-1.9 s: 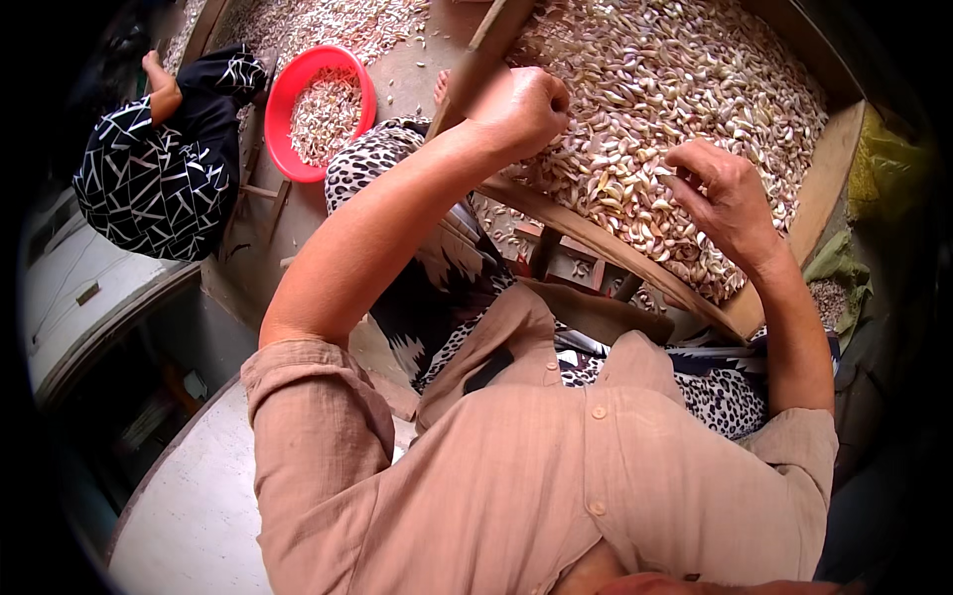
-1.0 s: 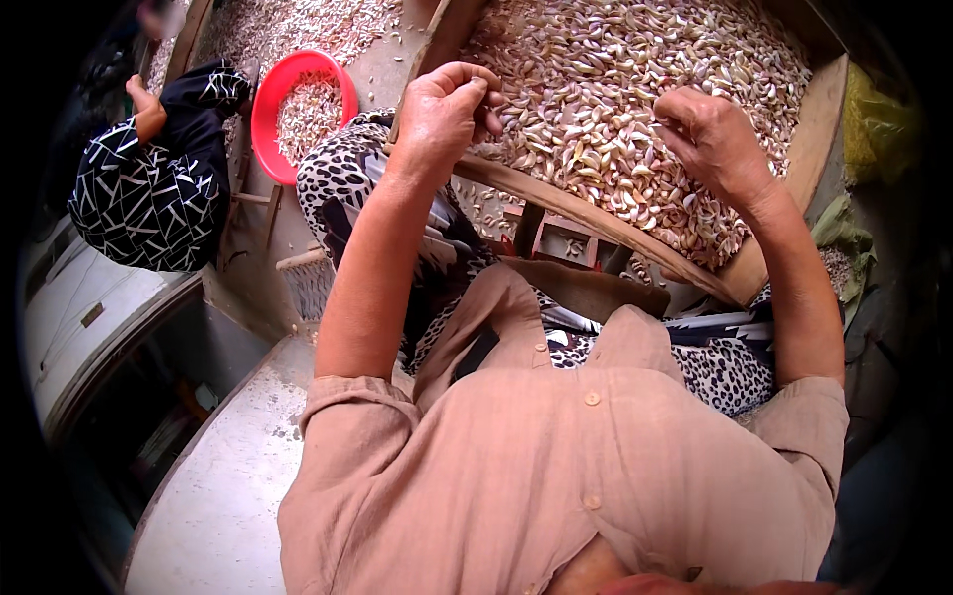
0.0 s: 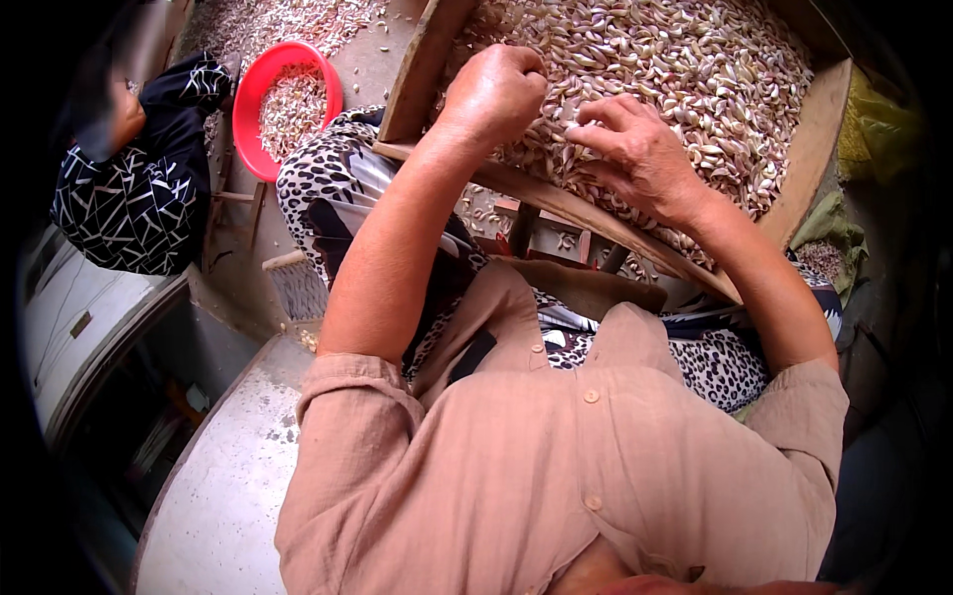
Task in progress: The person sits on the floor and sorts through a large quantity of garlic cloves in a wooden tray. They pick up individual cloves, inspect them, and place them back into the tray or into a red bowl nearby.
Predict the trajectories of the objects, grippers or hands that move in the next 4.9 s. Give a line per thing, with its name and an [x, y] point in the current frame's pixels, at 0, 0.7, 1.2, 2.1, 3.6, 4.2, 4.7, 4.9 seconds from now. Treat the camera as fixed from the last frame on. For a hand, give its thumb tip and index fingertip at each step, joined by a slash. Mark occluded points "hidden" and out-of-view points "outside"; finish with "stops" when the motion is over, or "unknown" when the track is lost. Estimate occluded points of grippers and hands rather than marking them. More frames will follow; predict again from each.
handful of garlic cloves: hidden hidden [562, 125] [560, 112] [507, 72] [496, 72] [533, 89] [566, 114]
small garlic clove: hidden hidden hidden hidden hidden hidden [604, 145] [615, 107]
left hand: [535, 77]/[536, 77] [511, 62]/[518, 65] [577, 83]/[591, 116] [579, 74]/[583, 103] [510, 22]/[506, 45] [497, 24]/[498, 45] [546, 49]/[553, 80] [580, 77]/[594, 116]
right hand: [594, 159]/[582, 142] [584, 166]/[577, 155] [627, 113]/[626, 108] [658, 109]/[654, 104] [716, 117]/[708, 105] [630, 150]/[620, 144] [613, 142]/[624, 148] [632, 119]/[617, 103]

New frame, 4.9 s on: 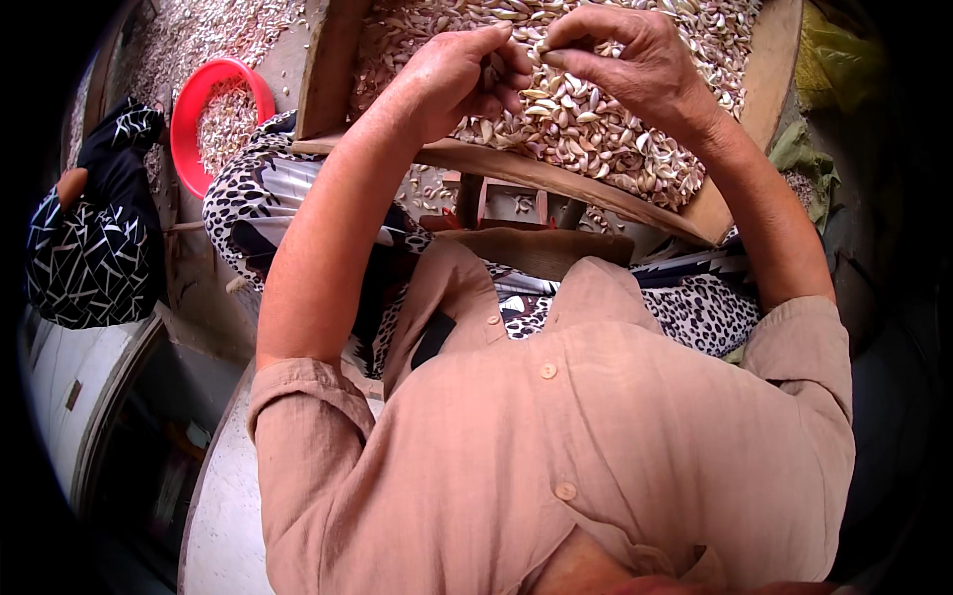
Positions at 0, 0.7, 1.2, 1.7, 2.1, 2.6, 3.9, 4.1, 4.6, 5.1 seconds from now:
handful of garlic cloves: [493, 70] [467, 55] [488, 66] [514, 78] [523, 74] [502, 61] [519, 76] [498, 76] [488, 58] [489, 54]
brownish garlic clove: hidden hidden hidden [619, 52] [595, 15] hidden hidden hidden hidden hidden
left hand: [502, 29]/[524, 67] [476, 14]/[483, 45] [502, 24]/[509, 58] [528, 38]/[538, 70] [531, 29]/[554, 64] [508, 19]/[525, 46] [524, 33]/[548, 64] [503, 25]/[515, 60] [489, 9]/[485, 47] [489, 14]/[484, 45]
right hand: [562, 60]/[543, 46] [626, 162]/[620, 157] [634, 116]/[633, 122] [627, 59]/[620, 60] [599, 31]/[582, 20] [618, 31]/[606, 24] [557, 62]/[550, 42] [583, 53]/[581, 45] [536, 151]/[513, 135] [540, 120]/[524, 108]

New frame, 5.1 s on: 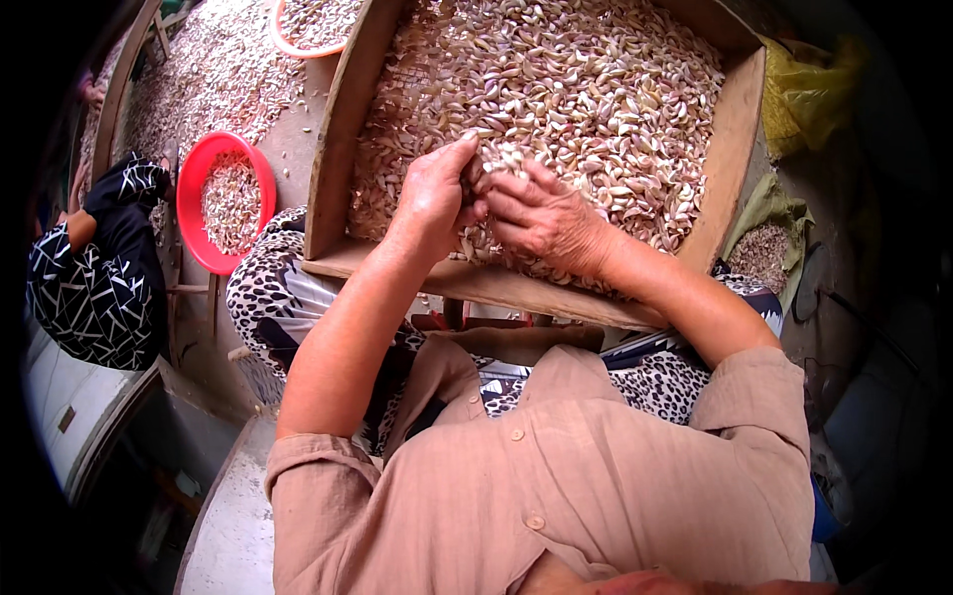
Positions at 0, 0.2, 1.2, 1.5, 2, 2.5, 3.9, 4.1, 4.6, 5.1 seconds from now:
handful of garlic cloves: [471, 178] [459, 185] [453, 184] [452, 183] [454, 182] [459, 185] [462, 181] [462, 179] hidden hidden
pale garlic clove: hidden hidden hidden hidden hidden hidden hidden hidden [569, 164] [534, 178]
left hand: [470, 137]/[467, 170] [465, 135]/[465, 164] [457, 135]/[459, 167] [456, 135]/[459, 168] [457, 136]/[462, 167] [465, 138]/[467, 168] [465, 133]/[477, 165] [468, 135]/[478, 165] [526, 170]/[533, 195] [532, 179]/[533, 193]
right hand: [516, 232]/[502, 222] [544, 148]/[530, 138] [707, 127]/[691, 116] [703, 128]/[685, 109] [642, 104]/[633, 87] [633, 106]/[623, 91] [652, 158]/[643, 146] [631, 158]/[624, 143] [581, 175]/[576, 169] [550, 183]/[542, 176]

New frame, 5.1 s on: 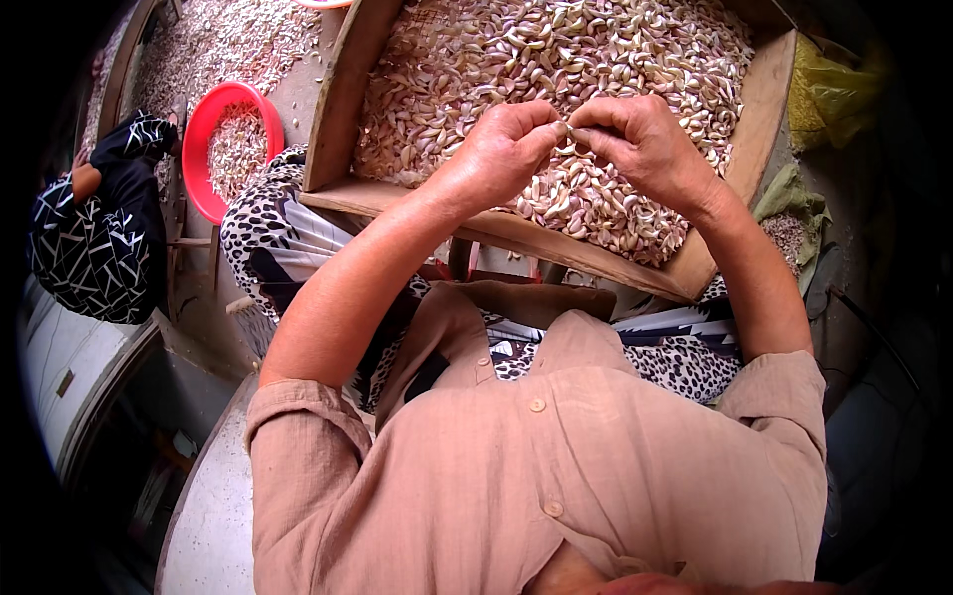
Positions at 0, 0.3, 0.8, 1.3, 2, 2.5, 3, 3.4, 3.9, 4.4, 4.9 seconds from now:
handful of garlic cloves: hidden hidden hidden [518, 156] [500, 142] [472, 114] [461, 109] stops
pale garlic clove: [566, 128] [561, 129] [556, 122] [541, 114] hidden hidden hidden hidden hidden hidden hidden
left hand: [564, 128]/[564, 144] [560, 129]/[561, 147] [561, 116]/[561, 139] [539, 111]/[540, 147] [520, 98]/[515, 131] [482, 65]/[485, 98] [470, 60]/[474, 90] [469, 64]/[470, 94] [473, 65]/[476, 94] [464, 65]/[466, 93] [473, 67]/[475, 95]
right hand: [582, 134]/[575, 127] [577, 133]/[569, 130] [570, 129]/[556, 131] [560, 142]/[556, 129] [626, 87]/[614, 74] [693, 147]/[685, 134] [703, 169]/[690, 155] [685, 188]/[668, 178] [641, 199]/[608, 184] [666, 153]/[625, 136] [606, 242]/[574, 238]

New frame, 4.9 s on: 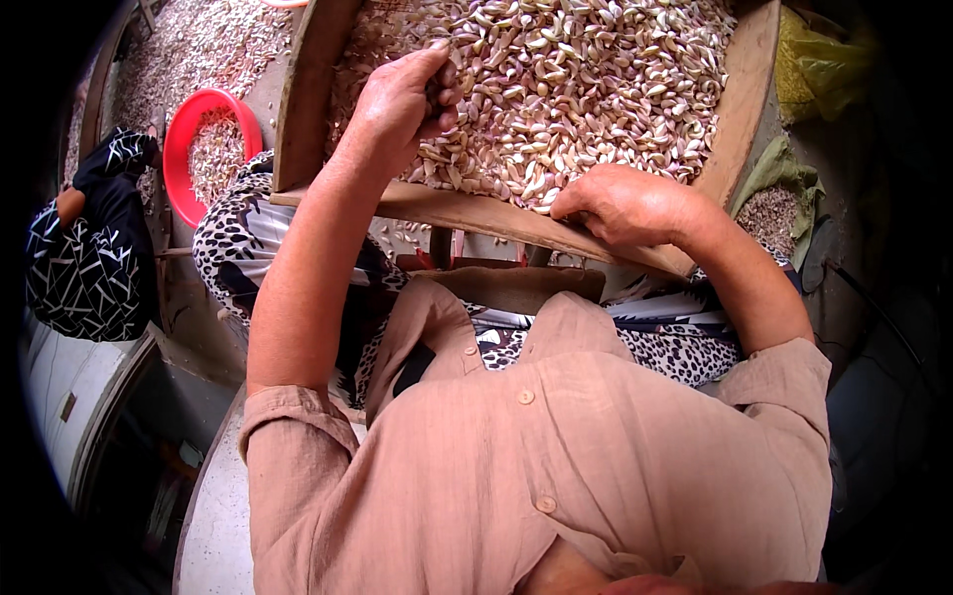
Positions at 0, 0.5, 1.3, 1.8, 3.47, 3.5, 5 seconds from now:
handful of garlic cloves: [433, 94] [439, 100] [436, 96] [435, 94] [491, 124] [492, 125] [408, 94]
white garlic clove: hidden hidden hidden hidden [542, 115] [521, 128] hidden
left hand: [440, 48]/[444, 78] [446, 52]/[451, 81] [441, 51]/[446, 81] [441, 50]/[444, 81] [491, 73]/[515, 112] [492, 74]/[521, 116] [406, 47]/[416, 77]
right hand: [596, 224]/[562, 222] [565, 206]/[508, 187] [681, 56]/[652, 28] [628, 232]/[614, 235] [562, 126]/[552, 107] [546, 136]/[534, 112] [545, 61]/[548, 57]

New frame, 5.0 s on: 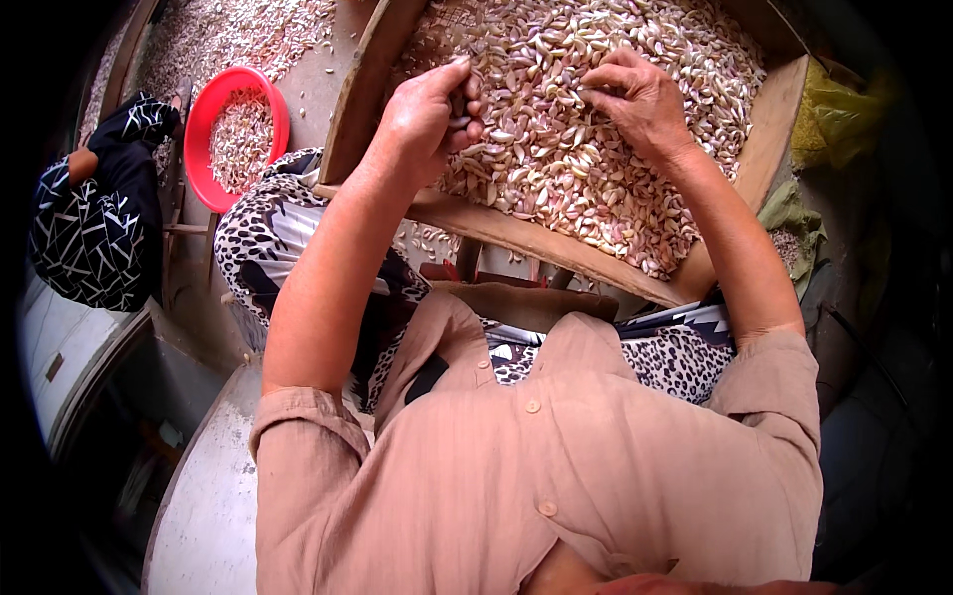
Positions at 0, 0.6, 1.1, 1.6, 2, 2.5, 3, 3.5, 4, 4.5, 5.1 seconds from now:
handful of garlic cloves: [459, 107] [414, 100] [410, 106] [448, 118] [451, 116] [453, 112] [458, 113] stops
left hand: [462, 61]/[469, 92] [413, 51]/[425, 78] [411, 53]/[417, 85] [456, 67]/[459, 101] [461, 66]/[465, 100] [464, 65]/[467, 99] [468, 65]/[471, 95] [469, 66]/[474, 98] stops
right hand: [585, 91]/[588, 89] [612, 113]/[614, 104] [591, 169]/[583, 161] [591, 167]/[587, 162] [589, 174]/[579, 164] [620, 148]/[614, 133] [587, 154]/[593, 151] [635, 132]/[644, 117] [616, 160]/[608, 151] [573, 184]/[568, 172] [593, 150]/[598, 165]

